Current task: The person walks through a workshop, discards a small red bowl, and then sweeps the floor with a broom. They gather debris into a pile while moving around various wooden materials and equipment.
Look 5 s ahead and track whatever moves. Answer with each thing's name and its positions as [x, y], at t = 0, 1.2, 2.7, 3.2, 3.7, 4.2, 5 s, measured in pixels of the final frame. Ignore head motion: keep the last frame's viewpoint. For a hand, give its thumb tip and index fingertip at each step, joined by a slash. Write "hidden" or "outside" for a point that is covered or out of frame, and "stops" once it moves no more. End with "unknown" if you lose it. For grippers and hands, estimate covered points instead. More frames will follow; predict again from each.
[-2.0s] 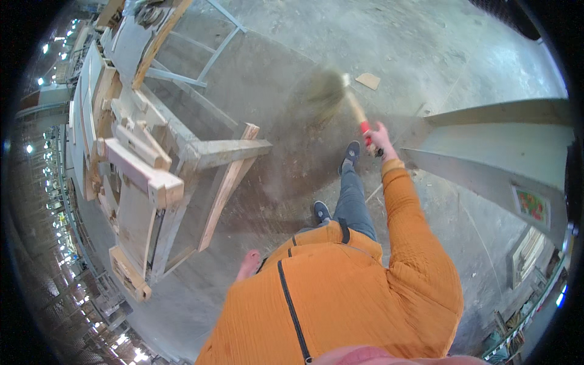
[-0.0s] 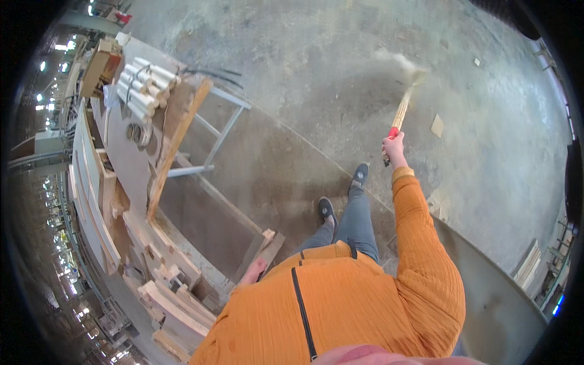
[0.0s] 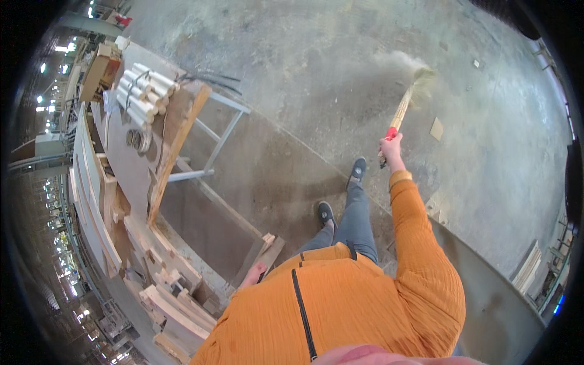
straw broom with red-banded handle: [402, 109] [351, 91] [307, 308] [287, 345] [411, 329] outside [416, 353]
left hand: [267, 263]/[266, 262] [312, 136]/[309, 136] [403, 224]/[403, 221] [433, 259]/[434, 252] [416, 309]/[417, 303] [410, 318]/[411, 312] [441, 323]/[441, 318]
right hand: [378, 144]/[387, 136] [383, 129]/[377, 119] [290, 284]/[290, 287] [294, 331]/[293, 330] [388, 328]/[390, 328] [331, 359]/[332, 361] [382, 360]/[389, 360]

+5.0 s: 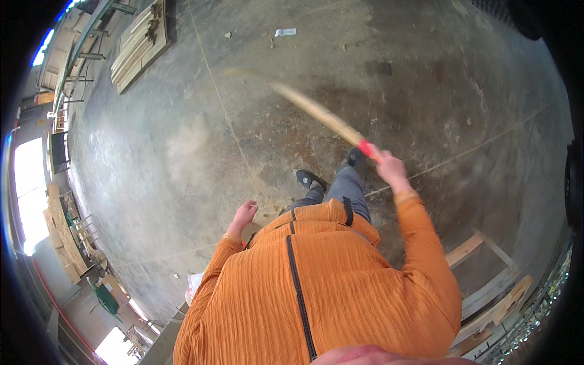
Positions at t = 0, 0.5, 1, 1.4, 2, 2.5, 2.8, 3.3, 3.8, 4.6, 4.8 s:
straw broom with red-banded handle: [315, 110] [389, 80] [325, 49] [412, 30] [259, 25] outside outside outside outside outside outside
white paper label: [286, 32] [286, 32] [286, 32] [286, 32] [188, 98] [174, 161] stops
left hand: [259, 205]/[257, 202] [277, 155]/[275, 154] [285, 126]/[283, 125] [266, 106]/[264, 109] [248, 59]/[247, 62] [266, 19]/[264, 25] [286, 11]/[284, 16] outside outside outside outside
right hand: [383, 163]/[372, 145] [400, 115]/[400, 112] [390, 84]/[377, 72] [408, 50]/[412, 47] [325, 30]/[316, 25] [406, 2]/outside outside outside outside outside outside

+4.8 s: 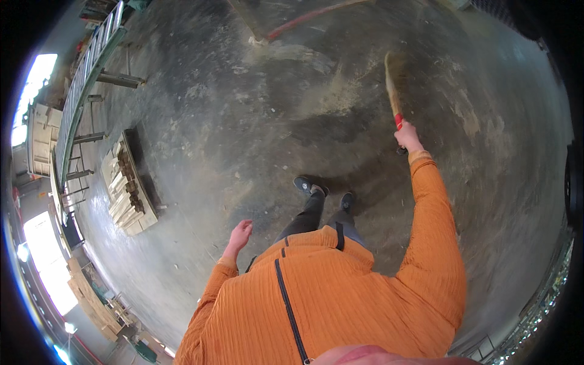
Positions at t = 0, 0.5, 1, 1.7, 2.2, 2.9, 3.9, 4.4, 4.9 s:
straw broom with red-banded handle: [394, 99] [256, 169] [360, 30] [192, 181] [143, 186] [151, 249] [129, 214] [130, 190] [149, 249]
short wooden offcut stick: [162, 207] [162, 207] [162, 207] [162, 207] [162, 207] [162, 207] [162, 207] [162, 207] [174, 242]
left hand: [252, 223]/[252, 219] [253, 210]/[254, 206] [272, 204]/[272, 203] [261, 272]/[263, 269] [238, 295]/[240, 292] [187, 277]/[190, 274] [192, 277]/[196, 275] [190, 271]/[192, 268] [218, 288]/[219, 284]
right hand: [400, 134]/[402, 122] [328, 163]/[307, 159] [376, 61]/[375, 52] [220, 180]/[215, 176] [168, 178]/[160, 174] [154, 230]/[154, 230] [122, 190]/[123, 194] [137, 188]/[136, 187] [152, 233]/[149, 229]

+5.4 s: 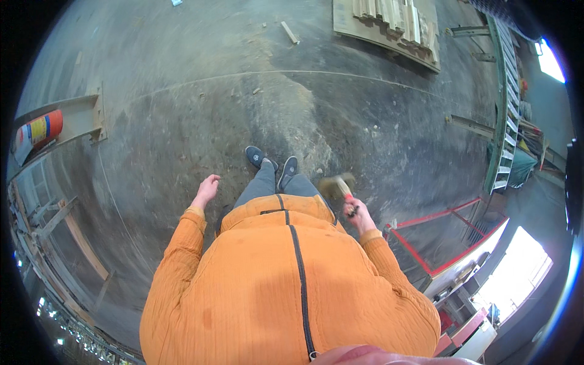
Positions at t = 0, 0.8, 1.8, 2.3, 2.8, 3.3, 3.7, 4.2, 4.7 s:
straw broom with red-banded handle: [343, 188] [284, 50] outside outside outside outside [195, 0] outside [127, 53]
short wooden offcut stick: [289, 33] [289, 33] [289, 33] [289, 33] outside outside stops
left hand: [215, 182]/[217, 178] [271, 183]/[269, 181] [336, 145]/[334, 144] [317, 83]/[313, 85] [284, 67]/[281, 70] [212, 46]/[211, 49] [229, 47]/[228, 54] [222, 8]/[224, 14] [189, 34]/[194, 38]
right hand: [343, 197]/[347, 199] [334, 73]/[334, 83] [291, 1]/[294, 2] outside outside outside outside outside [148, 17]/[148, 28]

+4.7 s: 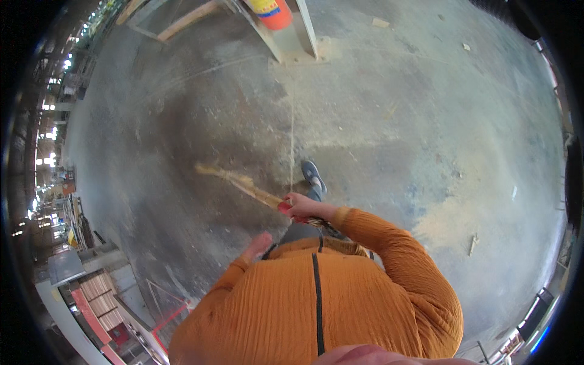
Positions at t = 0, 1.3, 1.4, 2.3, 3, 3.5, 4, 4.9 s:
straw broom with red-banded handle: [255, 192] [404, 112] [416, 115] [395, 152] [410, 171] [492, 167] [361, 266] [447, 264]
left hand: [275, 237]/[274, 237] [269, 185]/[270, 185] [273, 189]/[273, 189] [277, 183]/[276, 184] [362, 144]/[359, 143] [401, 91]/[396, 92] [493, 123]/[490, 124] [483, 204]/[480, 203]
right hand: [290, 215]/[286, 206] [397, 136]/[398, 135] [409, 135]/[410, 134] [408, 181]/[406, 177] [424, 213]/[424, 202] [466, 197]/[473, 196] [332, 247]/[331, 254] [395, 275]/[403, 279]

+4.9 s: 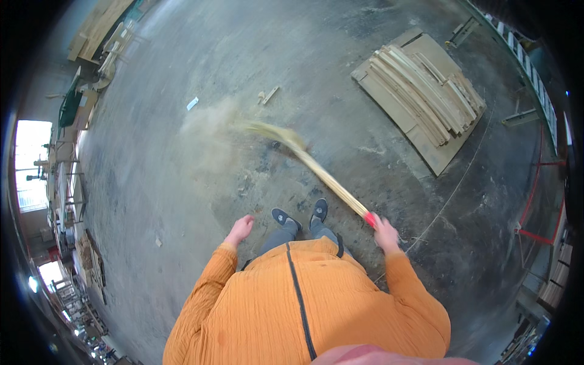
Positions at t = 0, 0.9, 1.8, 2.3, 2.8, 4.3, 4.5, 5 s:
straw broom with red-banded handle: [323, 174] [287, 109] [257, 71] [354, 13] [219, 47] outside outside outside
left hand: [253, 221]/[254, 216] [232, 147]/[234, 145] [223, 131]/[224, 132] [230, 85]/[233, 88] [201, 78]/[201, 85] [195, 30]/[196, 33] [190, 26]/[191, 30] outside
right hand: [380, 228]/[376, 214] [299, 144]/[300, 135] [275, 87]/[273, 84] [360, 35]/[363, 30] [248, 48]/[245, 48] outside outside outside

